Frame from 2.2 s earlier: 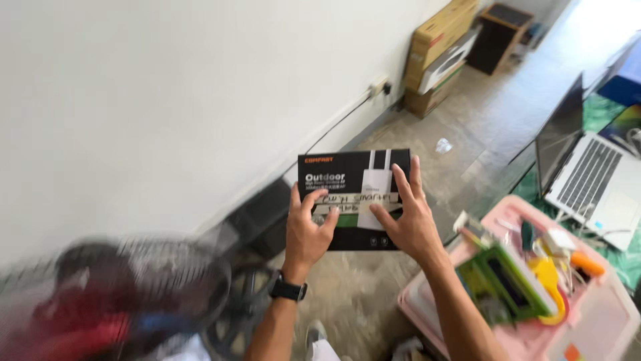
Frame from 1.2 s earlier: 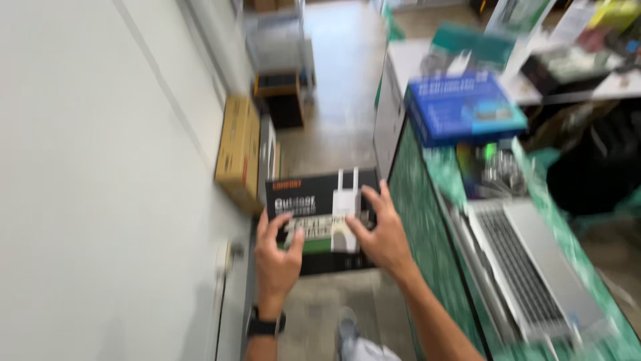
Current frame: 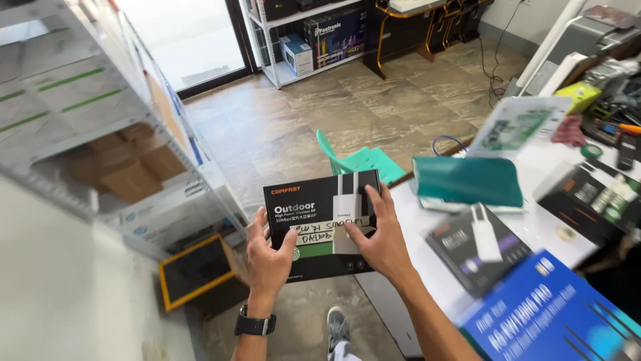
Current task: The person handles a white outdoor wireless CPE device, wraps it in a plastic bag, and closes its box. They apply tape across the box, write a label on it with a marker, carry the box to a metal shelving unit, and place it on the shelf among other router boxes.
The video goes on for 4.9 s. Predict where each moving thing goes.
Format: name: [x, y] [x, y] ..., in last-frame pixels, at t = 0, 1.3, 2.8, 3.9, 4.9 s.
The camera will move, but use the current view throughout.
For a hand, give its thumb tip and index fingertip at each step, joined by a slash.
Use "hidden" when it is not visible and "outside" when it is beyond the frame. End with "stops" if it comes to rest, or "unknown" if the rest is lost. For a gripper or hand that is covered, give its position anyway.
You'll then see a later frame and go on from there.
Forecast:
black Comfast outdoor AP box with tape labels: [322, 226] [311, 32] outside outside outside
left hand: [293, 232]/[262, 209] [294, 31]/[291, 22] outside outside outside
right hand: [346, 227]/[370, 185] [319, 35]/[339, 11] outside outside outside

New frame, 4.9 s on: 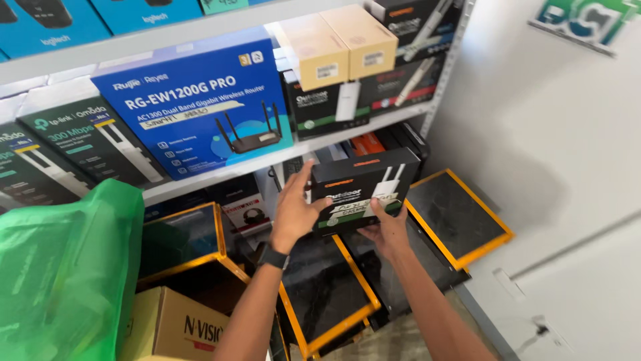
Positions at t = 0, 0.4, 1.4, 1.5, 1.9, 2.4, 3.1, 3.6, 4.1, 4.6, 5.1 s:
black Comfast outdoor AP box with tape labels: [361, 194] [354, 134] [345, 107] [344, 107] [345, 102] [340, 96] [339, 105] [336, 102] [339, 93] stops
left hand: [328, 201]/[310, 158] [321, 144]/[301, 112] [333, 91]/[338, 28] [329, 92]/[336, 38] [325, 87]/[336, 34] [317, 74]/[333, 26] [323, 81]/[345, 32] [322, 81]/[339, 28] [328, 52]/[333, 8] [320, 37]/outside [321, 49]/outside
right hand: [373, 199]/[389, 193] [361, 148]/[379, 148] [344, 122]/[372, 120] [343, 123]/[372, 119] [345, 120]/[371, 116] [343, 113]/[375, 115] [335, 129]/[375, 121] [342, 129]/[369, 115] outside outside outside

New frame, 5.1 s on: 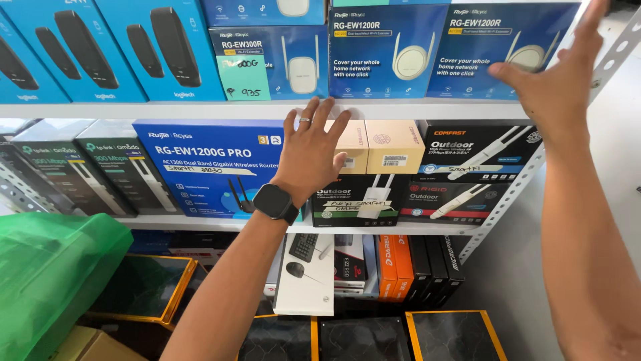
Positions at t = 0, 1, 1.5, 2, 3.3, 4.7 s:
blue RG-EW1200R Wi-Fi extender box: [499, 52] [457, 31] hidden hidden hidden hidden
left hand: [341, 157]/[347, 112] [349, 146]/[349, 102] [343, 147]/[345, 104] [323, 166]/[321, 125] outside unknown
right hand: [499, 77]/[593, 3] [440, 32]/outside [412, 31]/outside [430, 81]/[429, 61] outside unknown

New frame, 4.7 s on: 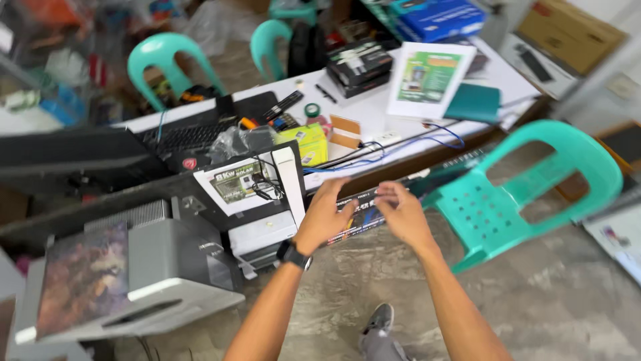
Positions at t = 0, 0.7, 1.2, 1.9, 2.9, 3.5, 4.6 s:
black Comfast outdoor AP box labeled 6FFB0: [359, 59] [359, 59] [359, 59] [357, 68] [340, 52] [438, 104] outside
left hand: [354, 206]/[346, 181] [360, 106]/[348, 93] [355, 75]/[349, 65] [343, 84]/[326, 67] [343, 17]/[342, 18] [437, 51]/[436, 61] unknown
right hand: [377, 202]/[380, 187] [377, 111]/[375, 107] [367, 94]/[369, 98] [361, 96]/[373, 100] [368, 59]/[372, 51] [479, 106]/[500, 91] unknown

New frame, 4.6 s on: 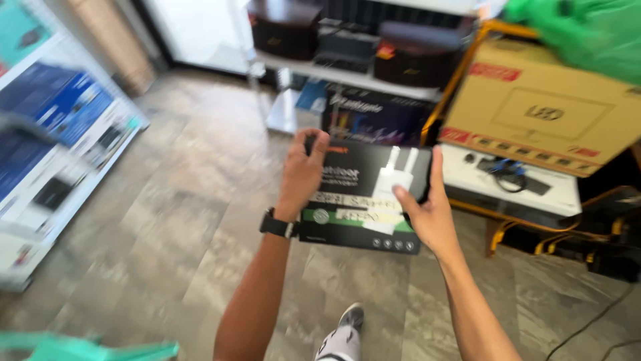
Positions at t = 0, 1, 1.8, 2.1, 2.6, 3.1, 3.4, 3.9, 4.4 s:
black Comfast outdoor AP box labeled 6FFB0: [365, 197] outside outside outside outside outside outside outside outside
left hand: [324, 133]/[321, 135] outside outside outside outside outside outside outside outside
right hand: [395, 187]/[437, 145] outside outside outside outside outside outside outside outside

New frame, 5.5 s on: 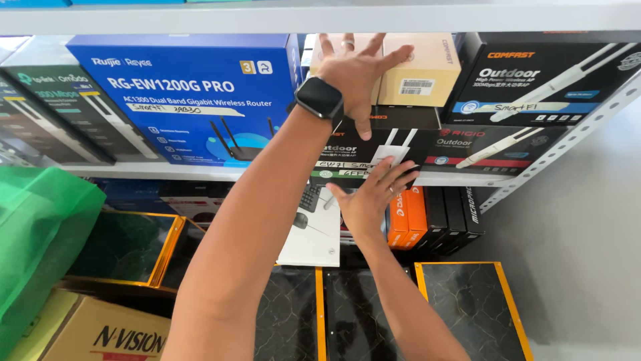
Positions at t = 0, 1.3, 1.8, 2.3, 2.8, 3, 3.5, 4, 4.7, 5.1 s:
black Comfast outdoor AP box labeled 6FFB0: [373, 146] [373, 138] [367, 133] [367, 133] [367, 133] [367, 133] [367, 133] [367, 133] hidden hidden
small beige cardboard box: [348, 70] [342, 65] [345, 64] [339, 68] [340, 73] [338, 74] [314, 99] hidden hidden hidden
small beige cardboard box: [420, 70] [410, 64] [408, 63] [407, 66] [407, 73] [407, 72] [382, 101] hidden hidden hidden
left hand: [356, 141]/[409, 46] [372, 74]/[407, 30] [338, 130]/[358, 27] [338, 123]/[350, 44] [336, 114]/[350, 48] [321, 114]/[347, 42] [209, 265]/[160, 222] outside outside unknown
right hand: [328, 185]/[394, 157] [343, 179]/[391, 144] [391, 93]/[408, 36] [380, 71]/[405, 59] [396, 89]/[406, 66] [398, 99]/[409, 66] [216, 261]/[215, 247] outside outside unknown

